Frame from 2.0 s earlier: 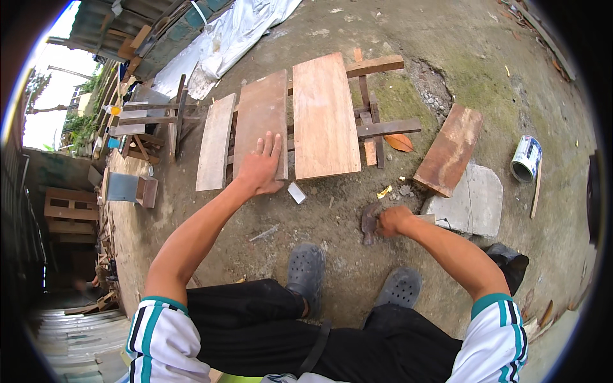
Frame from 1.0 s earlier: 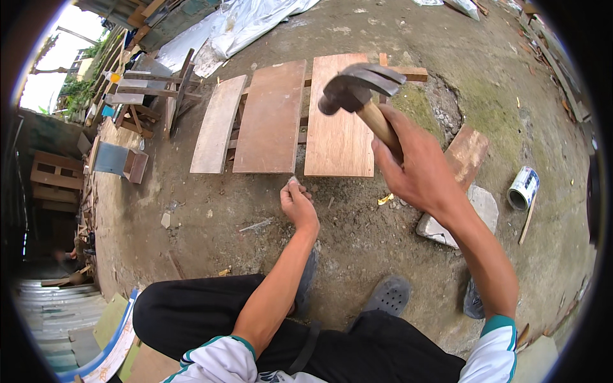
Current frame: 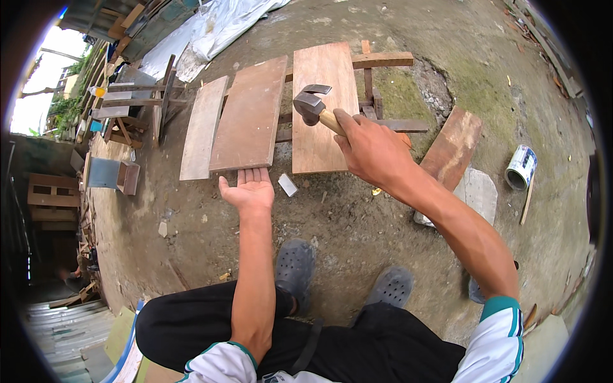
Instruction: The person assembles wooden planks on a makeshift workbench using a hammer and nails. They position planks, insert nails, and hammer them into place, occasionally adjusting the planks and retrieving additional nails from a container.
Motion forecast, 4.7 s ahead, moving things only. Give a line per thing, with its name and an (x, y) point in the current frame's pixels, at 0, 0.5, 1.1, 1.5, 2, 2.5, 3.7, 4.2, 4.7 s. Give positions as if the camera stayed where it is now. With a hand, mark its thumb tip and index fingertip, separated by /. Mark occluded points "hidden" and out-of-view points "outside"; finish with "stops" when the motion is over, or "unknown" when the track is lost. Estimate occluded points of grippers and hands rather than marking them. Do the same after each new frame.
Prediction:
claw hammer with wooden handle: (328, 118) (339, 127) (280, 131) (270, 126) (233, 136) (243, 116) (352, 217) (363, 210) (365, 206)
left hand: (219, 177)/(244, 162) (230, 169)/(250, 163) (256, 164)/(257, 162) (260, 162)/(261, 159) (247, 159)/(255, 146) (244, 158)/(252, 143) (281, 118)/(251, 109) (279, 118)/(250, 110) (276, 135)/(256, 116)
right hand: (343, 141)/(345, 121) (353, 148)/(354, 125) (287, 142)/(283, 118) (282, 140)/(279, 118) (239, 142)/(237, 127) (254, 128)/(255, 110) (361, 229)/(358, 214) (368, 220)/(369, 209) (376, 217)/(373, 205)

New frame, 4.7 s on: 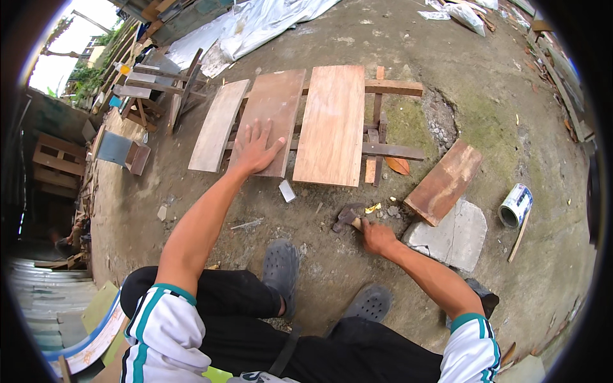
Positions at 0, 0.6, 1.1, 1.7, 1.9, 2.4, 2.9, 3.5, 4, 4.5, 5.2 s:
claw hammer with wooden handle: (357, 223) (357, 224) (353, 230) (325, 132) (325, 139) (333, 156) (369, 252) (378, 251) (374, 249) (375, 248) (373, 256)
left hand: (283, 143)/(268, 123) (301, 129)/(295, 110) (302, 133)/(306, 113) (307, 121)/(315, 114) (307, 121)/(315, 115) (305, 121)/(315, 113) (299, 149)/(307, 138) (321, 173)/(326, 144) (328, 185)/(351, 145) (327, 184)/(352, 144) (338, 237)/(341, 213)
right hand: (366, 236)/(365, 224) (366, 232)/(365, 226) (351, 239)/(355, 236) (318, 149)/(332, 132) (320, 153)/(335, 138) (325, 173)/(341, 162) (365, 262)/(378, 257) (375, 261)/(385, 252) (372, 257)/(380, 250) (373, 255)/(380, 248) (366, 262)/(375, 261)

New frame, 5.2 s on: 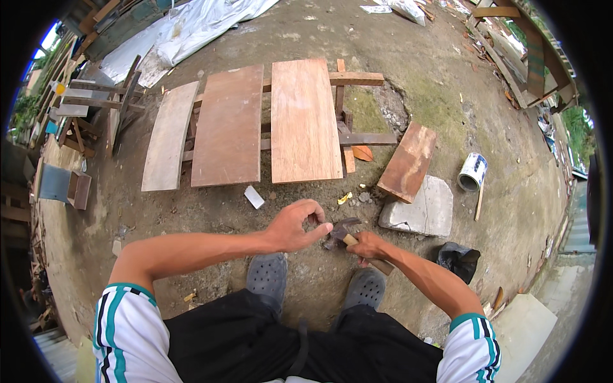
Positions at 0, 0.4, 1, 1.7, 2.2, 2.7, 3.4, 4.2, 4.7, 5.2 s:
claw hammer with wooden handle: (353, 243) (418, 162) (397, 116) (373, 141) (365, 130) (347, 122) (300, 113) (334, 142) (348, 237) (357, 248)
left hand: (328, 231)/(322, 207) (308, 173)/(314, 179) (308, 172)/(315, 177) (306, 172)/(315, 178) (329, 203)/(315, 206) (296, 168)/(278, 137) (292, 214)/(285, 171) (279, 194)/(267, 151) (273, 183)/(264, 143) (263, 193)/(253, 157)
right hand: (349, 251)/(356, 248) (417, 178)/(421, 161) (388, 131)/(399, 112) (369, 155)/(377, 142) (364, 145)/(371, 129) (349, 139)/(354, 124) (300, 128)/(304, 105) (332, 156)/(338, 138) (352, 246)/(356, 237) (346, 236)/(353, 231)

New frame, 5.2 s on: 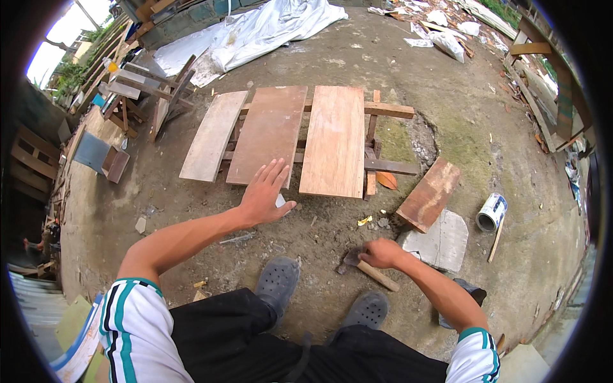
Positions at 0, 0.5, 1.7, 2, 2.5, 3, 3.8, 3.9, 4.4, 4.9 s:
wooden frame topped with three planks: (282, 137) (282, 137) (271, 154) (267, 149) (321, 87) (328, 93) (314, 91) (314, 91) (307, 92) (299, 95)
left hand: (291, 201)/(288, 167) (306, 172)/(309, 177) (283, 213)/(293, 197) (277, 222)/(288, 203) (286, 131)/(301, 130) (277, 128)/(288, 135) (271, 148)/(236, 154) (279, 166)/(239, 166) (281, 187)/(277, 193) (255, 186)/(250, 188)
right hand: (360, 256)/(367, 253) (387, 141)/(395, 134) (380, 156)/(393, 150) (387, 160)/(404, 157) (393, 161)/(410, 174) (369, 187)/(376, 191) (375, 143)/(383, 160) (377, 127)/(379, 145) (366, 82)/(363, 94) (349, 86)/(350, 92)

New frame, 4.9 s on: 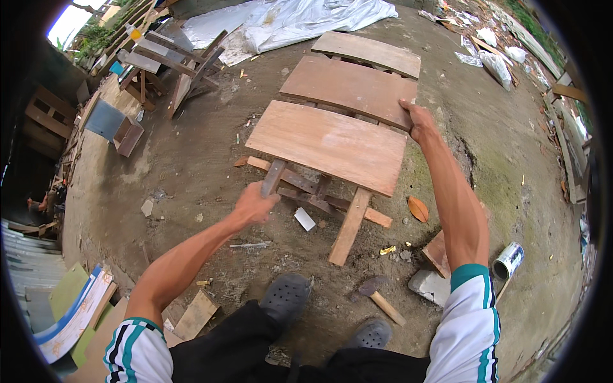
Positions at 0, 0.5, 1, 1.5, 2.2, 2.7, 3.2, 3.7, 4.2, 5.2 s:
wooden frame topped with three planks: (344, 100) (370, 144) (395, 148) (386, 154) stops
left hand: (278, 197)/(271, 197) (239, 164)/(239, 155) (271, 128)/(274, 114) (265, 132)/(267, 118) (362, 210)/(360, 164) (375, 228)/(406, 207) (355, 303)/(385, 296) (357, 305)/(383, 294) (352, 307)/(377, 295) (365, 267)/(373, 259)
right hand: (399, 99)/(398, 104) (415, 173)/(415, 168) (422, 191)/(423, 186) (413, 196)/(413, 193) (415, 207)/(408, 212) (503, 276)/(493, 281) (443, 352)/(444, 349) (445, 339)/(445, 341) (445, 338)/(444, 339) (393, 264)/(389, 259)

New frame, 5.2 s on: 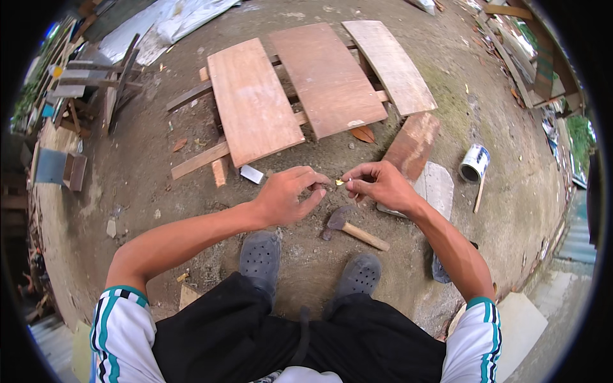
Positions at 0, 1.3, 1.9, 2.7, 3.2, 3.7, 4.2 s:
claw hammer with wooden handle: (354, 232) (354, 232) (354, 232) (353, 228) (340, 136) (345, 115) (324, 122)
small metal nail: (345, 182) (293, 111) (291, 110) (291, 116) stops
left hand: (321, 194)/(326, 183) (294, 116)/(292, 107) (291, 113)/(291, 109) (290, 119)/(290, 116) stops
right hand: (349, 184)/(344, 181) (298, 113)/(297, 112) (348, 214)/(349, 206) (353, 237)/(356, 223) (331, 136)/(337, 134) (328, 118)/(342, 107) (313, 129)/(326, 112)

